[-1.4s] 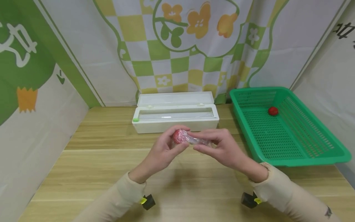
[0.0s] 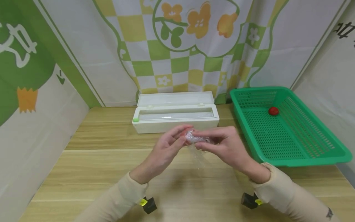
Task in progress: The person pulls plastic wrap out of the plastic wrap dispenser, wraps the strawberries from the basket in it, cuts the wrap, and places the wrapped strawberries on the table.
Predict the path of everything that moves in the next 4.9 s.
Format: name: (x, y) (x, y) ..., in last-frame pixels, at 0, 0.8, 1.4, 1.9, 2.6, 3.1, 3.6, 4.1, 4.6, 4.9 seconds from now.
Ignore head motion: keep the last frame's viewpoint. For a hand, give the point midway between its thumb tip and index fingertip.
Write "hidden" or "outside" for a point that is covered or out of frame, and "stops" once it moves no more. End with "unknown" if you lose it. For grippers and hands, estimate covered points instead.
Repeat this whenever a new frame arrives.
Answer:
left hand: (185, 132) (184, 132) (186, 133) (188, 135) (185, 134) (188, 139) (189, 138) (188, 134) stops

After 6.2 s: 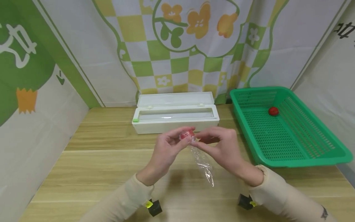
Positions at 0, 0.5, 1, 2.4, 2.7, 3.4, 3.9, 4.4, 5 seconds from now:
strawberry wrapped in clear plastic: (187, 136) (188, 137) (190, 138) (185, 138) (186, 140) (184, 146) (189, 152) (192, 153) (189, 150)
left hand: (188, 133) (188, 135) (189, 137) (183, 135) (183, 137) (183, 143) (186, 150) (189, 148) (192, 150)
right hand: (189, 140) (191, 140) (192, 141) (188, 164) (185, 166) (193, 157) (197, 152) (194, 147) (191, 150)

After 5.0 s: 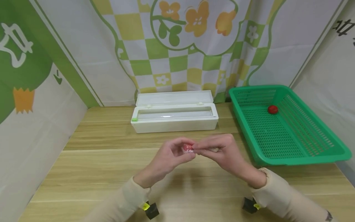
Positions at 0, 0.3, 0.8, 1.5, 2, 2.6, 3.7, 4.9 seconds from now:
strawberry wrapped in clear plastic: (188, 149) (188, 148) (188, 146) (189, 146) (192, 144) (190, 144) (190, 144) (193, 141)
left hand: (191, 149) (190, 147) (187, 145) (188, 145) (189, 142) (190, 142) (190, 144) (190, 139)
right hand: (190, 149) (192, 149) (196, 145) (198, 145) (196, 143) (193, 146) (193, 147) (195, 142)

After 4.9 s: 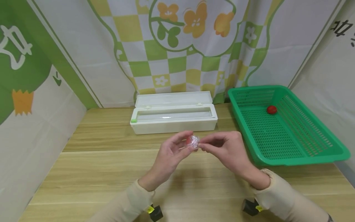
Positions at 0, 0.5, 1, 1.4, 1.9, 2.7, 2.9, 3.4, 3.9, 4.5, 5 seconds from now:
left hand: (189, 140) (191, 142) (190, 140) (190, 140) (190, 144) (185, 143) (186, 143) (186, 144) (187, 142) (186, 147) (186, 149)

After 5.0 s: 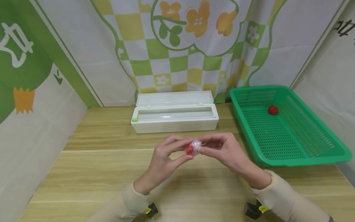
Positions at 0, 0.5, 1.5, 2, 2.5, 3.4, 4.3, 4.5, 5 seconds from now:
strawberry wrapped in clear plastic: (193, 148) (192, 147) (190, 156) (187, 156) (160, 140) (115, 128) (111, 137) stops
left hand: (188, 148) (187, 147) (187, 157) (184, 157) (156, 139) (112, 127) (108, 134) stops
right hand: (193, 145) (192, 144) (185, 155) (184, 154) (191, 149) (204, 119) (205, 121) stops

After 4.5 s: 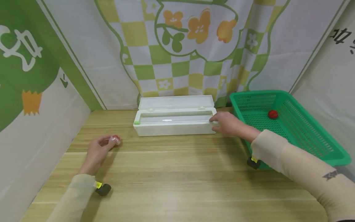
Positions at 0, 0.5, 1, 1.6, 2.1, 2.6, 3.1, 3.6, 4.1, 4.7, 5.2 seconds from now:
left hand: (112, 137) (111, 137) (110, 137) (108, 137) (106, 134) (116, 120) (142, 115) (150, 119) (151, 118) (148, 116) (146, 117)
right hand: (206, 125) (206, 125) (206, 125) (205, 125) (206, 125) (206, 125) (205, 118) (200, 115) stops

